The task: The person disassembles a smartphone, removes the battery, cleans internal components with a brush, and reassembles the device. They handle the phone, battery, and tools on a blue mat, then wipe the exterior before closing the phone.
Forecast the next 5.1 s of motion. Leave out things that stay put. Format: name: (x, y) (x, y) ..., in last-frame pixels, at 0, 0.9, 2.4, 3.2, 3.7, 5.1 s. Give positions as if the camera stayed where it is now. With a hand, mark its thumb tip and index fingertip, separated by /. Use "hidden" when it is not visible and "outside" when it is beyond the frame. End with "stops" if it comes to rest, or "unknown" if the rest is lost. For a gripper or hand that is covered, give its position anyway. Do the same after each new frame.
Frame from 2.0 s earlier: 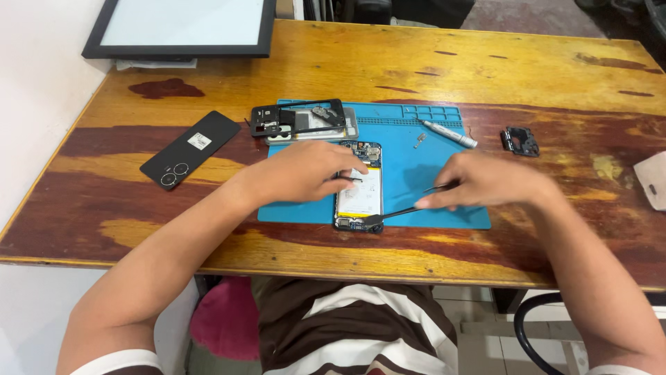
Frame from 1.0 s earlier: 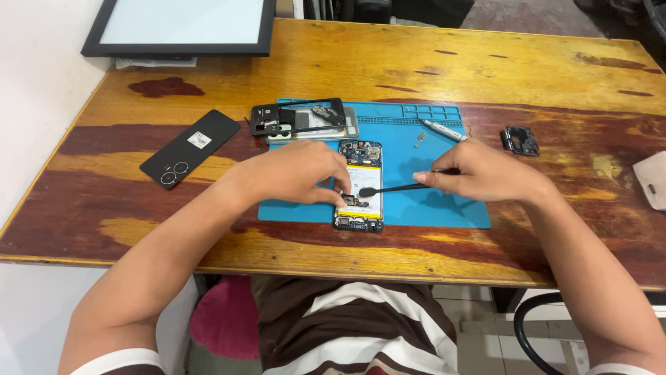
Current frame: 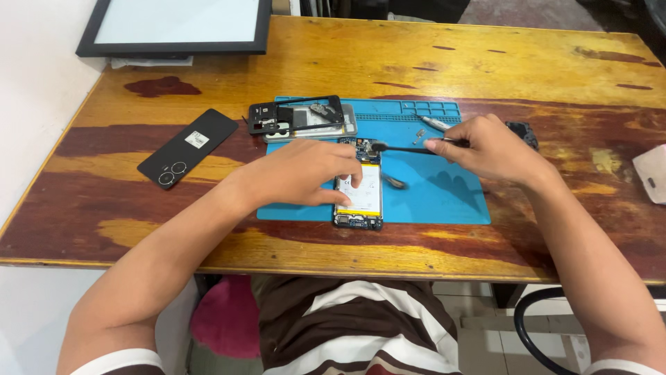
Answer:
black cleaning brush: (418, 151) (400, 164) stops
small black phone component: (393, 181) (393, 181) (393, 181) (404, 187) (363, 203) (360, 174)
thin metal pry tool: (425, 185) (393, 227) (428, 168) (426, 180) (395, 223) (426, 161)
left hand: (348, 205)/(352, 185) (357, 252)/(363, 227) (347, 211)/(353, 184) (357, 212)/(366, 186) (375, 244)/(384, 222) (356, 183)/(346, 176)
right hand: (429, 152)/(452, 162) (402, 239)/(381, 227) (425, 187)/(422, 168) (415, 195)/(410, 184) (397, 226)/(387, 219) (417, 181)/(422, 160)

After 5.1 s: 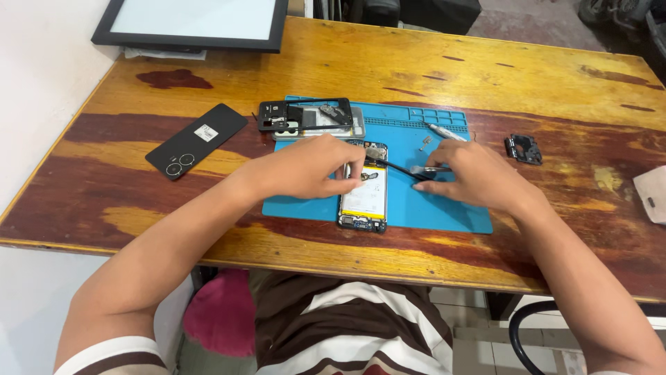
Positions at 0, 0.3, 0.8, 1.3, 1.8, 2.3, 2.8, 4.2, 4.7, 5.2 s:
black cleaning brush: (406, 171) (408, 154) (396, 185) (399, 182) (405, 184) (408, 185) (414, 174) (409, 166) (410, 177) (415, 172)
small black phone component: (367, 176) (362, 185) (357, 187) (356, 191) (357, 192) (362, 193) (364, 191) (357, 198) (357, 194) (370, 183)
thin metal pry tool: (429, 169) (427, 159) (414, 173) (420, 171) (430, 171) (435, 170) (437, 161) (439, 154) (435, 160) (444, 153)
left hand: (360, 186)/(349, 178) (354, 186)/(362, 174) (341, 203)/(350, 180) (345, 204)/(343, 193) (345, 204)/(348, 194) (347, 205)/(354, 198) (352, 206)/(353, 200) (347, 199)/(338, 176) (343, 193)/(340, 184) (347, 192)/(343, 184)
right hand: (419, 187)/(425, 167) (426, 167)/(434, 167) (418, 181)/(428, 191) (420, 182)/(429, 189) (420, 184)/(433, 191) (425, 184)/(437, 187) (429, 174)/(434, 173) (426, 164)/(439, 169) (423, 173)/(442, 181) (431, 171)/(453, 175)

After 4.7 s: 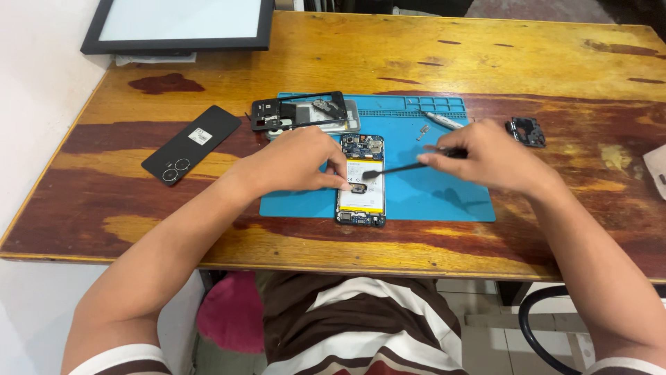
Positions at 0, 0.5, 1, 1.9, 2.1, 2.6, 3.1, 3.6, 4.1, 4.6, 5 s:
black cleaning brush: (410, 167) (415, 162) (409, 167) (424, 153) (419, 170) (414, 145) (419, 156) stops
small black phone component: (357, 187) (370, 175) (366, 178) (367, 159) (373, 183) (378, 198) (395, 215) (396, 211) (390, 199) (381, 176) (377, 176)
thin metal pry tool: (435, 148) (444, 140) (436, 149) hidden hidden (437, 141) (427, 155) (417, 171) (413, 170) (415, 157) (410, 174)
left hand: (343, 187)/(340, 179) (347, 186)/(342, 177) (356, 188)/(359, 173) (359, 190)/(354, 177) (363, 192)/(363, 173) (365, 197)/(364, 189) (386, 209)/(389, 203) (384, 202)/(386, 200) (383, 192)/(383, 181) (375, 190)/(373, 172) (366, 191)/(371, 173)
right hand: (423, 162)/(443, 169) (432, 160)/(454, 161) (429, 163)/(438, 165) (437, 151)/(450, 165) (435, 163)/(451, 176) (427, 154)/(434, 144) (402, 222)/(392, 195) (400, 204)/(391, 192) (392, 193)/(389, 189) (390, 178)/(392, 174) (395, 185)/(385, 170)

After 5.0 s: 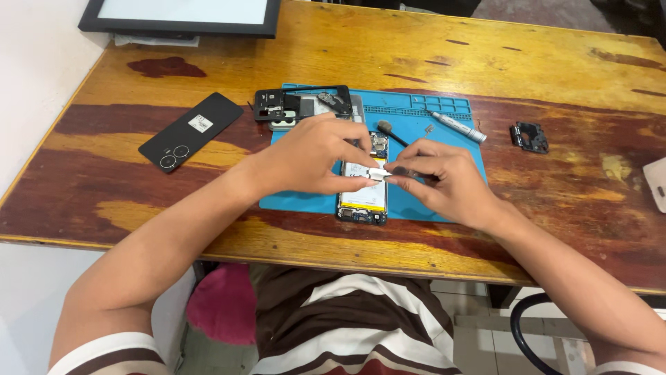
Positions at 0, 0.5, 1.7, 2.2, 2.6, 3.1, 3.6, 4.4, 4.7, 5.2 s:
small black phone component: (379, 174) (368, 212) (356, 215) (355, 214) (357, 213) (353, 213) (356, 216) stops
thin metal pry tool: (412, 174) (382, 212) (382, 227) (381, 229) (377, 233) (379, 226) (385, 228) (388, 228) (386, 231) (391, 236)
left hand: (368, 188)/(373, 170) (360, 179)/(355, 171) (339, 228)/(342, 213) (339, 244)/(336, 215) (339, 254)/(315, 217) (337, 240)/(334, 210) (342, 221)/(337, 212) (345, 228)/(348, 211) (342, 235)/(344, 216) (341, 239)/(344, 212)
right hand: (397, 184)/(388, 168) (380, 215)/(368, 205) (382, 235)/(364, 217) (379, 239)/(362, 221) (378, 241)/(360, 220) (377, 234)/(364, 215) (381, 243)/(370, 220) (385, 245)/(368, 220) (385, 241)/(368, 215) (396, 242)/(373, 214)

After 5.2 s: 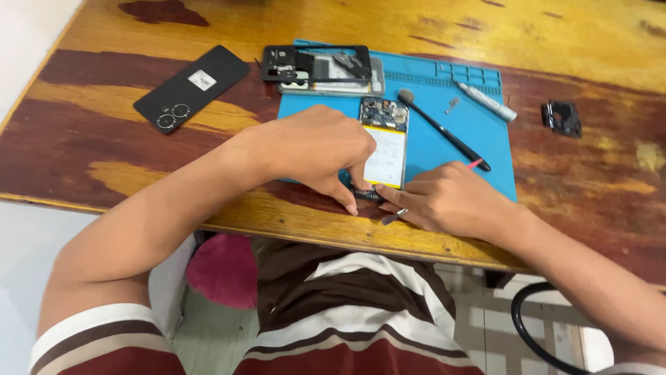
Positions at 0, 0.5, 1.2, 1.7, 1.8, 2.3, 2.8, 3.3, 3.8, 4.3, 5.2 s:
small black phone component: (367, 193) (378, 189) (372, 189) (380, 192) (380, 192) (376, 192) (375, 190) (377, 186) (428, 170) stops
thin metal pry tool: (400, 214) (408, 202) (399, 208) (412, 198) (411, 201) (402, 206) (402, 204) (417, 192) (415, 196) (385, 204) (396, 162)
left hand: (348, 214)/(352, 185) (357, 197)/(358, 186) (353, 202)/(336, 190) (354, 213)/(358, 191) (354, 215)/(358, 193) (354, 222)/(360, 190) (354, 239)/(333, 192) (365, 224)/(374, 183) (350, 183)/(367, 129) (346, 162)/(369, 116) (376, 131)/(377, 99)
right hand: (404, 219)/(382, 189) (404, 211)/(393, 188) (402, 217)/(375, 192) (407, 210)/(399, 189) (409, 213)/(397, 194) (402, 220)/(388, 194) (402, 217)/(386, 189) (416, 205)/(409, 189) (416, 210)/(404, 189) (383, 215)/(355, 183) (355, 190)/(405, 122)

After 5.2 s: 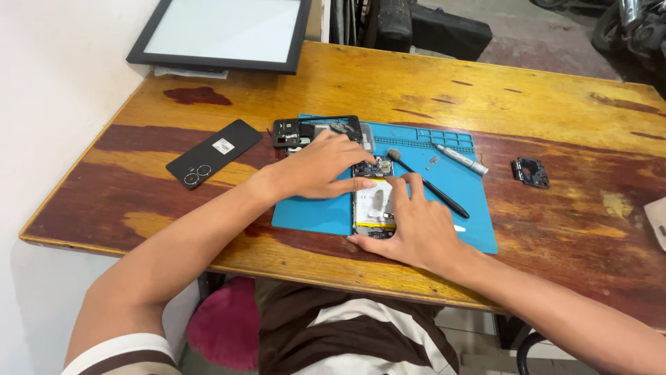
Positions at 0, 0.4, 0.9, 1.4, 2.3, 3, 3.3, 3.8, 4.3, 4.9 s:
opened smartphone with white battery: (374, 199) (390, 197) (378, 208) stops
thin metal pry tool: (390, 216) (413, 210) (422, 204) (424, 202) (427, 207) (413, 201) (402, 199) (391, 195) (386, 195) (416, 191)
left hand: (371, 188)/(371, 161) (364, 201)/(370, 167) (335, 224)/(362, 175) (329, 222)/(333, 201) (346, 220)/(359, 183) (345, 231)/(356, 183) (347, 236)/(356, 184) (353, 242)/(370, 187) (352, 237)/(367, 181) (359, 233)/(368, 190)
right hand: (354, 241)/(397, 180) (407, 246)/(409, 178) (428, 246)/(396, 193) (425, 245)/(394, 197) (422, 244)/(392, 197) (403, 247)/(392, 195) (393, 243)/(392, 195) (384, 242)/(384, 192) (382, 241)/(378, 189) (404, 211)/(404, 161)

